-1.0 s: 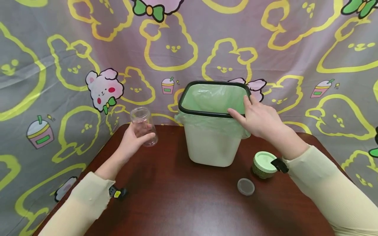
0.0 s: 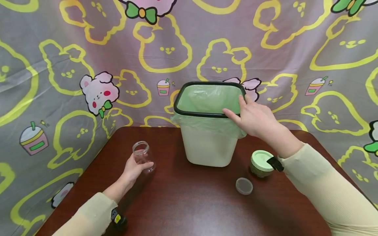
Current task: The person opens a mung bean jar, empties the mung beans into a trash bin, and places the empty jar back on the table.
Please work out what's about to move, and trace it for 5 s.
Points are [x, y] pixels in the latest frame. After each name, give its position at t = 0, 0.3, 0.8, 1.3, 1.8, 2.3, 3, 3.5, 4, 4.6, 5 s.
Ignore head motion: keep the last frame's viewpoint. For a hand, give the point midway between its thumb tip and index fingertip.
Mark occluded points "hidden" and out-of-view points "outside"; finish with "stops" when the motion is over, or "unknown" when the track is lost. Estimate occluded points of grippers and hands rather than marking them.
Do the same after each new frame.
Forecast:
left hand: [148, 158] [148, 163] [149, 165] [139, 153] [146, 144] [164, 146] [186, 153] [200, 159] [211, 161] [219, 161] [222, 160]
right hand: [233, 102] [233, 102] [232, 102] [231, 103] [234, 104] [255, 115] [265, 142] [262, 154] [264, 160] [264, 165] [263, 165]

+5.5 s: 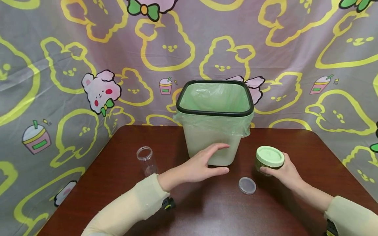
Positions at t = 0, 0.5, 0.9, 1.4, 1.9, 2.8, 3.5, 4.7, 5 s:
clear jar of mung beans: [268, 163] [273, 154] [282, 144] [284, 140] [274, 144] [266, 150] stops
light green screw lid: [270, 156] [273, 146] [279, 135] [279, 131] [268, 135] [258, 142] stops
left hand: [229, 157] [236, 148] [241, 139] [251, 130] [257, 136] [256, 141] [255, 145] stops
right hand: [269, 161] [273, 152] [281, 142] [282, 139] [273, 142] [262, 149] stops

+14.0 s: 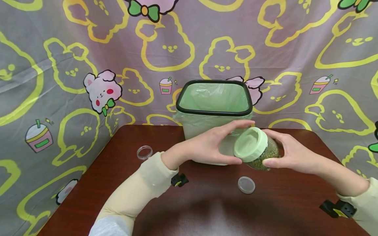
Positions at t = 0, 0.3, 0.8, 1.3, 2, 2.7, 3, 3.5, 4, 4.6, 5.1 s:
light green screw lid: [250, 144] [250, 145] [250, 145] [249, 146] [249, 146] [248, 148] [247, 145] [228, 144] [199, 164] [178, 185] [176, 189]
left hand: [249, 142] [249, 144] [250, 145] [250, 146] [252, 147] [252, 149] [251, 146] [232, 144] [204, 165] [181, 186] [178, 191]

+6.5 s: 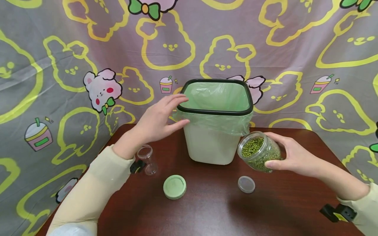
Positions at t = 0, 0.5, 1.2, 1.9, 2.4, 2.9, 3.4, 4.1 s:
clear jar of mung beans: [259, 152] [260, 152] [263, 147] [272, 115] [265, 89] [254, 80] [249, 78] [247, 65]
left hand: [188, 111] [196, 97] [197, 100] unknown
right hand: [259, 151] [259, 150] [265, 144] [276, 111] [267, 88] [255, 77] [250, 74] [244, 64]

